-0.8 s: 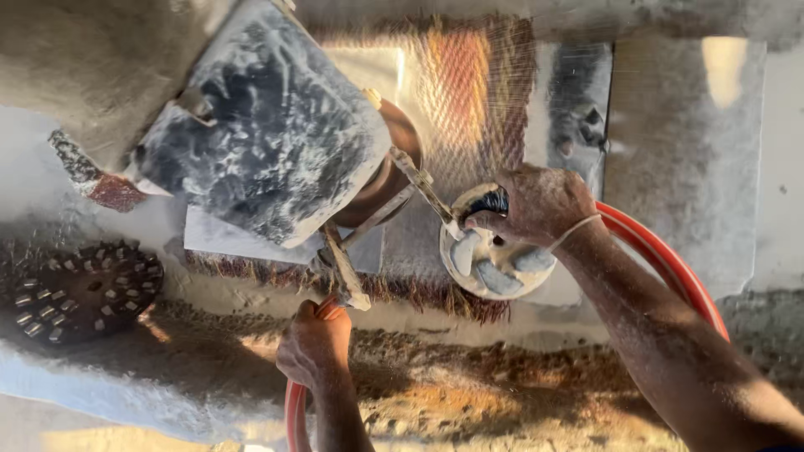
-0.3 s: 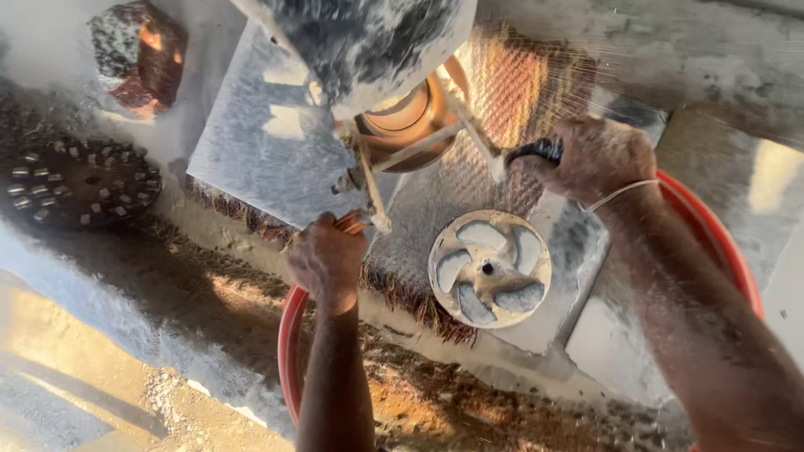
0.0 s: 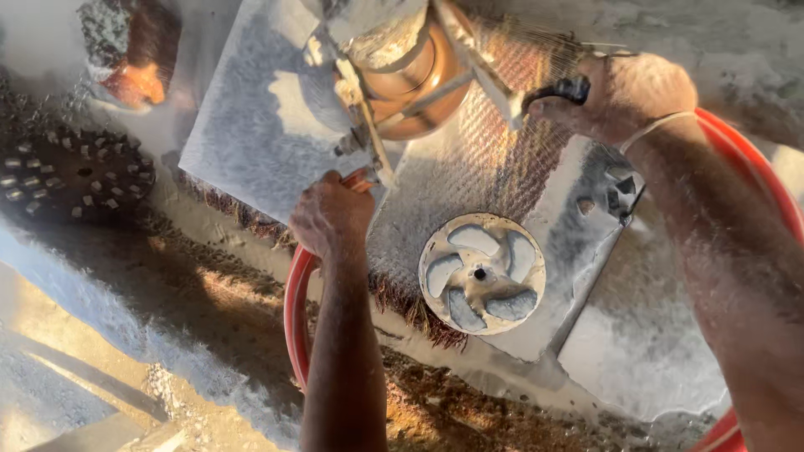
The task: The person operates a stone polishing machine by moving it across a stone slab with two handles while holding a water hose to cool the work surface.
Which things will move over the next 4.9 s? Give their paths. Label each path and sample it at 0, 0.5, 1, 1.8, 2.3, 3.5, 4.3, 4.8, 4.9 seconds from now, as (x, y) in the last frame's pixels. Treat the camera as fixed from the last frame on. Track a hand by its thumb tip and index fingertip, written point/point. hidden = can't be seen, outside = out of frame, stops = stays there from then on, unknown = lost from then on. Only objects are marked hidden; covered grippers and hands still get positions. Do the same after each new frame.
stone polishing machine: (396, 63) (367, 39) (281, 8) (262, 2) (265, 2) (287, 25) (301, 40) (301, 55) (304, 53)
red water hose: (297, 301) (265, 278) (138, 190) (103, 154) (129, 176) (165, 235) (188, 259) (196, 278) (198, 279)
left hand: (351, 189)/(340, 197) (335, 161)/(326, 175) (229, 98)/(214, 103) (209, 73)/(190, 77) (215, 84)/(205, 97) (242, 142)/(234, 156) (258, 176)/(249, 191) (266, 185)/(260, 198) (269, 186)/(261, 198)
right hand: (536, 123)/(585, 102) (509, 110)/(560, 113) (363, 72)/(420, 72) (339, 76)/(391, 90) (348, 76)/(398, 86) (387, 129)/(439, 126) (397, 144)/(454, 137) (404, 153)/(462, 148) (408, 154)/(466, 147)

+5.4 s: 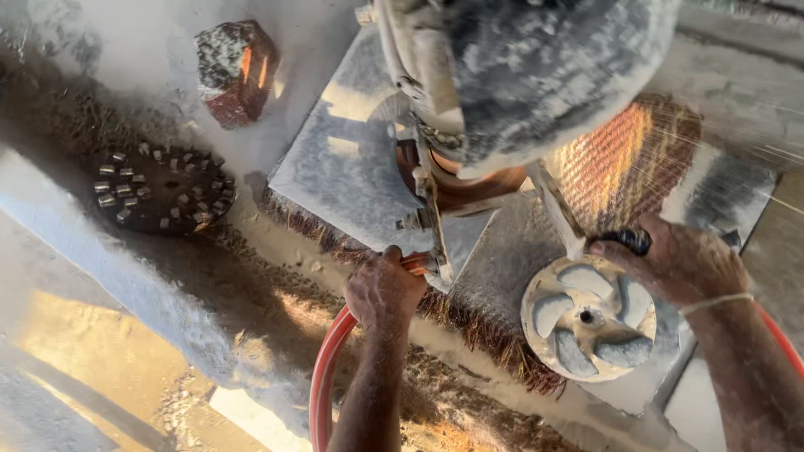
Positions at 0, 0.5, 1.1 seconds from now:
stone polishing machine: (484, 132) (464, 117) (468, 110)
red water hose: (327, 364) (312, 346) (315, 327)
left hand: (408, 264)/(395, 269) (400, 261)/(388, 259) (398, 247)/(388, 244)

